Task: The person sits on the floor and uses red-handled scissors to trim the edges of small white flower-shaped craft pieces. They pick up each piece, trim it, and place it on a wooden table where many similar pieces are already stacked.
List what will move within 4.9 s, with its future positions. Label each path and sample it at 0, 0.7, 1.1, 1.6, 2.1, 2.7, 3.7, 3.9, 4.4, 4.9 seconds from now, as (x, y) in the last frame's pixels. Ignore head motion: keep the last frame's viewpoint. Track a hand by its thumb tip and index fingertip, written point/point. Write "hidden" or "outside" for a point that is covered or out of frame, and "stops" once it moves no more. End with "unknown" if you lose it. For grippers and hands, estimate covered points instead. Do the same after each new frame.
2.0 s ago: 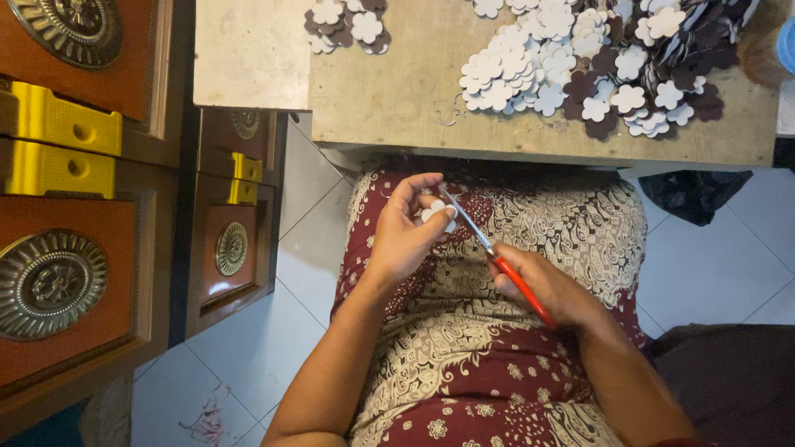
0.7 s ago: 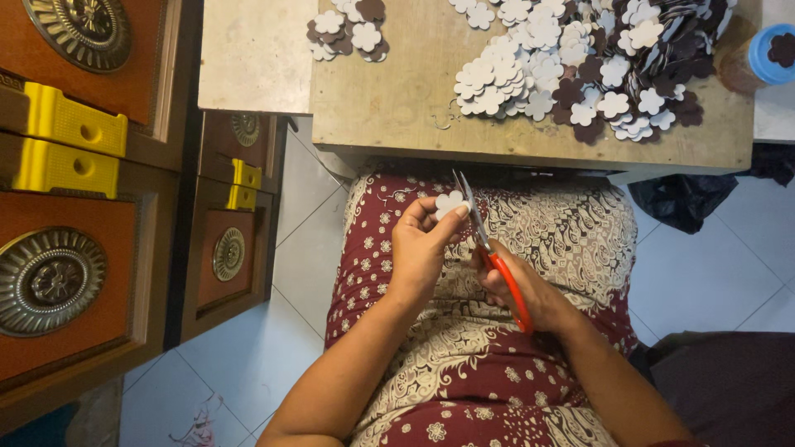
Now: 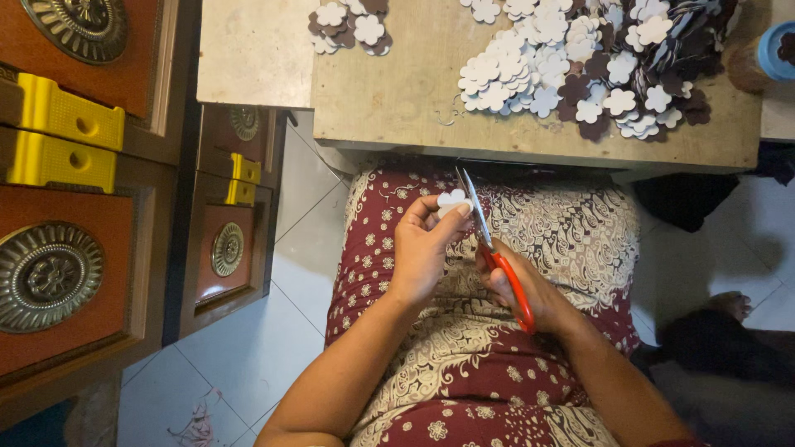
white flower-shaped craft piece: (453, 204) (446, 200) (455, 206) (451, 204) (447, 205) (453, 207) (461, 214) (455, 213) (460, 222) (457, 222)
left hand: (462, 208)/(457, 202) (448, 205)/(442, 195) (458, 213)/(451, 200) (452, 213)/(444, 196) (445, 212)/(438, 195) (451, 214)/(441, 188) (459, 213)/(456, 206) (453, 209)/(452, 200) (461, 218)/(460, 211) (459, 218)/(458, 211)
right hand: (498, 272)/(480, 271) (495, 276)/(485, 277) (496, 276)/(467, 257) (499, 278)/(485, 279) (496, 280)/(491, 282) (492, 277)/(474, 265) (496, 274)/(485, 270) (496, 275)/(481, 271) (498, 279)/(471, 247) (499, 280)/(481, 267)

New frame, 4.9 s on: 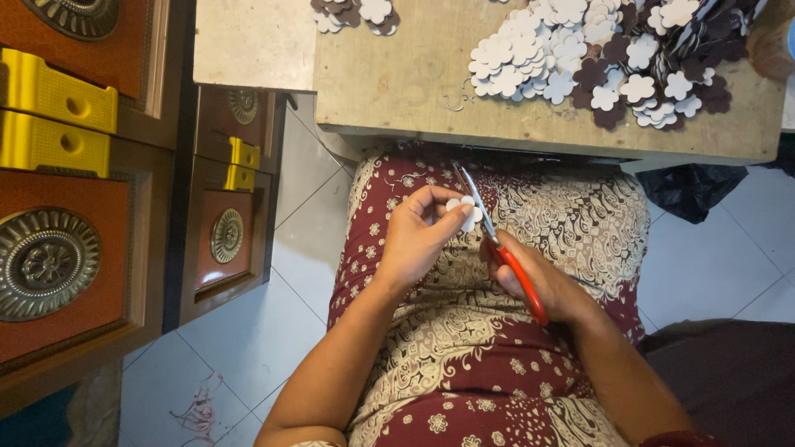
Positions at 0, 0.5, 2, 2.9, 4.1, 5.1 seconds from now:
white flower-shaped craft piece: (463, 212) (459, 213) (456, 204) (458, 188) (452, 190) (462, 196)
left hand: (466, 208)/(464, 201) (461, 207)/(460, 200) (464, 203)/(454, 181) (461, 198)/(450, 177) (449, 196)/(439, 176) (457, 200)/(446, 179)
right hand: (505, 273)/(486, 258) (504, 271)/(494, 267) (511, 269)/(492, 266) (506, 260)/(492, 262) (503, 265)/(497, 270) (503, 269)/(488, 263)

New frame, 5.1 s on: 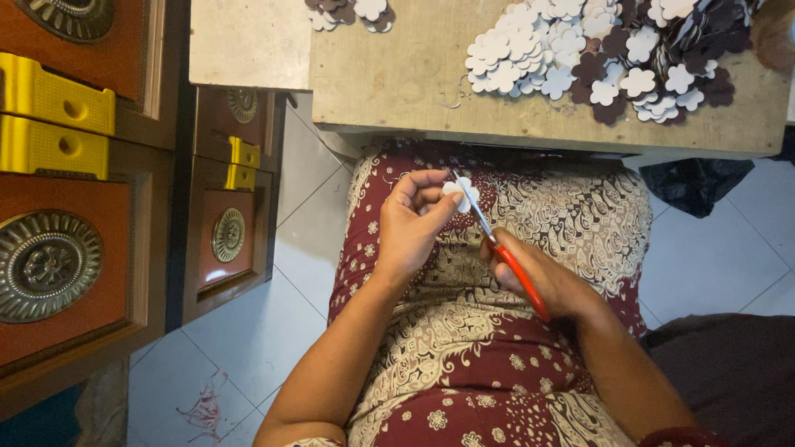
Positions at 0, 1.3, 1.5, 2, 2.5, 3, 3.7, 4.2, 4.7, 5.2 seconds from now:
white flower-shaped craft piece: (461, 194) (483, 201) (482, 203) (476, 202) (480, 209) (469, 209) (461, 208) (453, 202) (457, 204) (450, 203)
left hand: (455, 198)/(445, 176) (473, 198)/(471, 195) (474, 202)/(471, 196) (469, 197)/(468, 191) (477, 204)/(474, 194) (468, 203)/(468, 192) (462, 200)/(456, 186) (457, 198)/(447, 178) (462, 201)/(451, 182) (458, 202)/(444, 173)
right hand: (502, 267)/(487, 261) (513, 266)/(481, 251) (511, 267)/(481, 235) (509, 266)/(482, 244) (513, 270)/(480, 225) (510, 267)/(488, 260) (510, 266)/(492, 262) (506, 264)/(494, 263) (509, 265)/(489, 263) (507, 263)/(497, 266)

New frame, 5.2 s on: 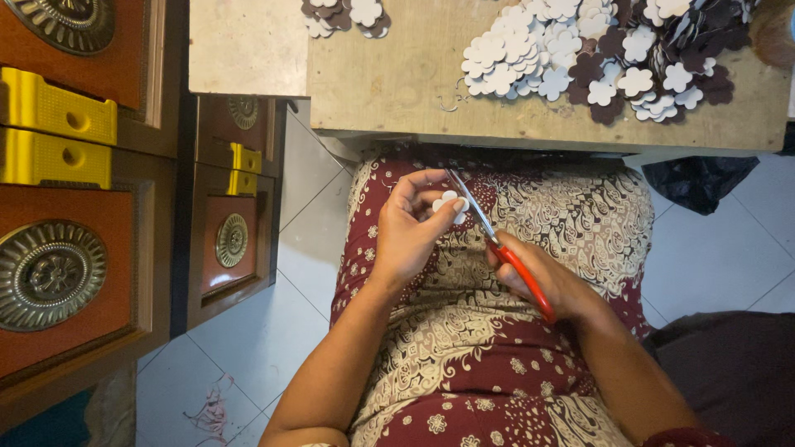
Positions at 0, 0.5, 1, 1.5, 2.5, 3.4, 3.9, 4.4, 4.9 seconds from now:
white flower-shaped craft piece: (450, 206) (445, 204) (456, 205) (454, 208) (454, 204) (452, 205) (459, 190) stops
left hand: (457, 204)/(443, 176) (446, 196)/(445, 177) (452, 200)/(454, 186) (452, 204)/(438, 172) (451, 202)/(434, 169) (449, 202)/(432, 169) (460, 197)/(442, 169) (461, 201)/(443, 171) (453, 200)/(431, 162)
right hand: (507, 266)/(498, 268) (502, 255)/(488, 257) (497, 262)/(480, 253) (495, 265)/(478, 253) (503, 273)/(481, 255) (504, 270)/(496, 266) (508, 263)/(495, 262) (506, 266)/(489, 263) (504, 267)/(497, 269)

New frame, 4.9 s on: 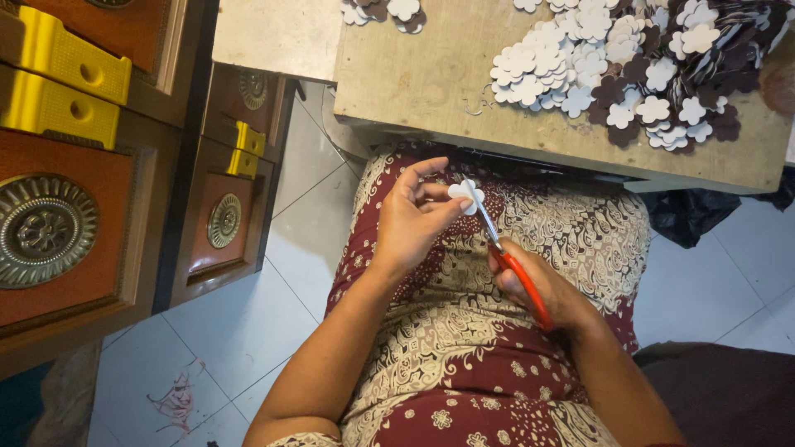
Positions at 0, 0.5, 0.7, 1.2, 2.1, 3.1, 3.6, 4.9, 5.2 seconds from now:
red-handled scissors: (501, 251) (495, 248) (485, 239) (472, 238) (474, 225) (493, 239) (499, 247) (486, 250) (492, 235)
white flower-shaped craft piece: (466, 196) (463, 196) (455, 191) (438, 190) (452, 189) (473, 208) (466, 212) (438, 209) (434, 199)
left hand: (464, 202)/(445, 163) (457, 198)/(444, 161) (448, 192)/(422, 148) (431, 190)/(407, 149) (446, 190)/(443, 189) (467, 199)/(463, 198) (465, 205)/(462, 198) (438, 195)/(434, 187) (432, 185)/(429, 181)
right hand: (508, 273)/(497, 275) (500, 272)/(488, 267) (495, 272)/(466, 244) (481, 263)/(471, 259) (484, 249)/(452, 238) (502, 267)/(461, 226) (511, 273)/(468, 223) (493, 268)/(487, 272) (489, 251)/(487, 260)

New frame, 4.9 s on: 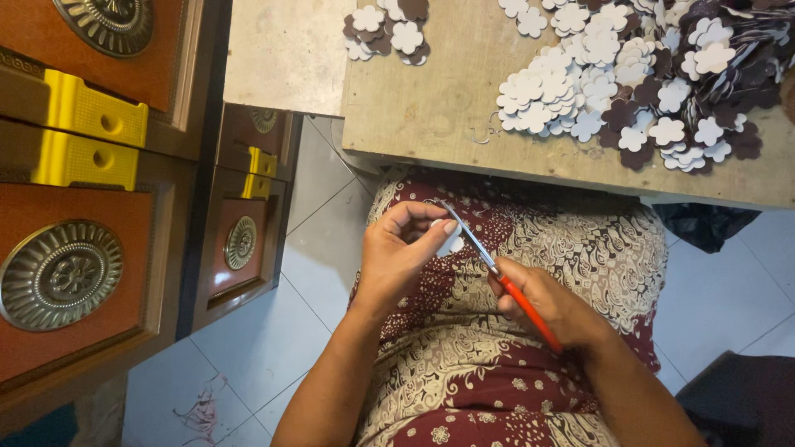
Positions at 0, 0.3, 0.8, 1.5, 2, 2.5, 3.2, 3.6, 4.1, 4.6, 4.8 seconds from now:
red-handled scissors: (498, 276) (504, 261) (533, 241) (528, 221) (493, 228) (516, 232) (529, 263) (527, 265) (530, 275) (541, 287) (539, 289)
white flower-shaped craft piece: (448, 237) (445, 225) (521, 127) hidden hidden hidden hidden hidden hidden hidden hidden
white flower-shaped craft piece: (406, 37) (406, 37) (406, 37) (406, 37) (413, 54) (451, 135) (490, 213) (486, 213) (484, 217) (487, 227) (483, 228)
left hand: (448, 224)/(444, 215) (442, 212)/(439, 207) (515, 117)/(510, 112) (476, 61)/(471, 38) (420, 61)/(408, 39) (441, 136)/(429, 116) (487, 212)/(479, 193) (481, 210)/(471, 192) (496, 221)/(474, 173) (498, 233)/(475, 199) (494, 235)/(474, 201)
right hand: (506, 298)/(500, 296) (502, 279)/(500, 284) (539, 262)/(511, 257) (522, 234)/(506, 238) (492, 249)/(485, 241) (515, 252)/(491, 240) (548, 294)/(495, 267) (543, 303)/(491, 266) (541, 310)/(496, 274) (553, 329)/(502, 279) (556, 337)/(505, 270)

